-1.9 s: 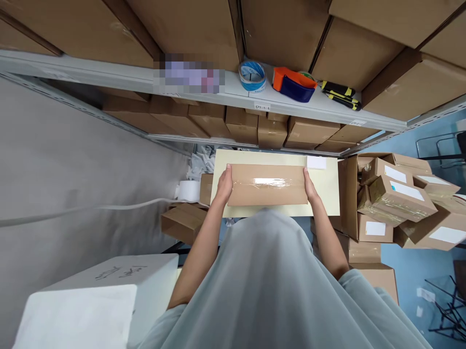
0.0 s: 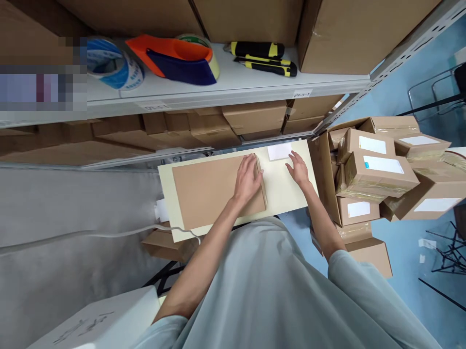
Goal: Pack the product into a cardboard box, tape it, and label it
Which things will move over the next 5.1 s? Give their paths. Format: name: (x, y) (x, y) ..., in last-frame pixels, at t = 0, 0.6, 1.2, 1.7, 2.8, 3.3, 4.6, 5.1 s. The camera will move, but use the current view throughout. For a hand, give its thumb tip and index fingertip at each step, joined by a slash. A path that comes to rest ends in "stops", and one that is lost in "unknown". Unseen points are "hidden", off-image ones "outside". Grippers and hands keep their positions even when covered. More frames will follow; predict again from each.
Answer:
white shipping label: (280, 151) (280, 151) (280, 151) (277, 149) (264, 151) (265, 154) (192, 229) (136, 259)
left hand: (260, 171)/(258, 157) (273, 172)/(275, 162) (273, 172)/(275, 163) (275, 155)/(271, 146) (258, 144)/(259, 147) (261, 149)/(262, 153) (168, 229)/(187, 225) (126, 275)/(147, 261)
right hand: (287, 163)/(287, 155) (294, 157)/(287, 155) (293, 156)/(288, 158) (284, 153)/(278, 152) (273, 158)/(269, 148) (272, 158)/(268, 148) (221, 218)/(233, 217) (186, 240)/(214, 237)

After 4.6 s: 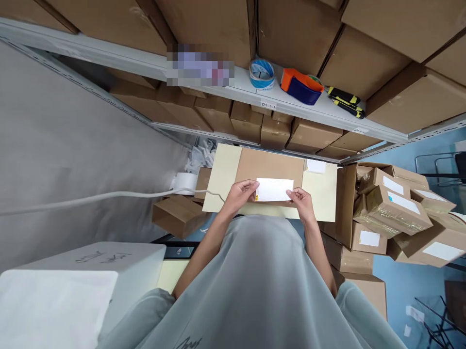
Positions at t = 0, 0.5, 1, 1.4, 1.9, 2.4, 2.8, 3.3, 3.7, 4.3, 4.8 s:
white shipping label: (275, 190) (268, 186) (261, 187) (251, 197) (264, 197) (284, 178) (267, 180) (247, 182) (245, 179) (274, 185) (282, 184)
white label backing paper: hidden hidden hidden hidden (257, 195) (248, 180) (108, 150) hidden hidden hidden hidden
left hand: (261, 183)/(259, 189) (244, 199)/(244, 199) (239, 202)/(238, 205) (251, 200)/(251, 203) (256, 199)/(255, 202) (225, 181)/(223, 184) (110, 168)/(107, 163) unknown
right hand: (287, 192)/(290, 197) (283, 191)/(288, 201) (274, 192)/(281, 192) (255, 203)/(253, 202) (272, 196)/(271, 200) (305, 185)/(305, 189) (275, 180)/(278, 185) (259, 181)/(264, 188) (259, 180)/(263, 186) (279, 184)/(279, 188) (295, 186)/(291, 186)

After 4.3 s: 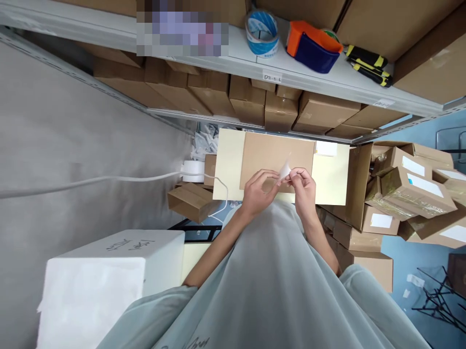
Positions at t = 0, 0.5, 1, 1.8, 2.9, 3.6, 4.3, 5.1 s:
white shipping label: (285, 173) (294, 171) (292, 174) (288, 178) (273, 178) (257, 184) (268, 184) (279, 167)
left hand: (280, 181)/(279, 180) (286, 173)/(279, 174) (286, 175)/(280, 177) (278, 179)/(275, 179) (264, 175)/(266, 178) (252, 179)/(252, 183) (257, 180)/(257, 183) (269, 166)/(270, 170)
right hand: (291, 173)/(290, 176) (308, 174)/(303, 173) (308, 177)/(303, 180) (300, 181)/(300, 183) (283, 177)/(290, 182) (259, 190)/(265, 196) (282, 185)/(282, 189) (288, 167)/(287, 171)

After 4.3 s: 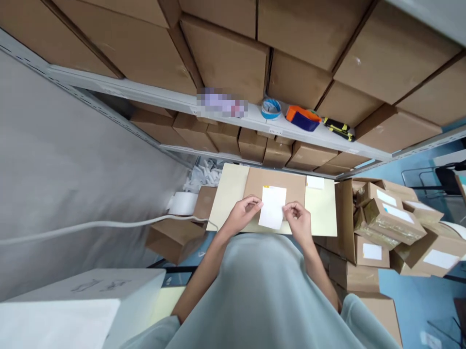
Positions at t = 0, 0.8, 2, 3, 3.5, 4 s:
white shipping label: (272, 207) (277, 197) (276, 197) (276, 197) (277, 192) (276, 197)
left hand: (264, 203)/(262, 208) (269, 196)/(269, 200) (271, 194)/(267, 200) (271, 198)/(270, 183) (293, 205)/(289, 208) (273, 206)/(272, 188)
right hand: (284, 207)/(284, 212) (285, 197)/(284, 201) (285, 198)/(283, 199) (282, 202)/(281, 189) (284, 204)/(281, 190) (278, 209)/(280, 189)

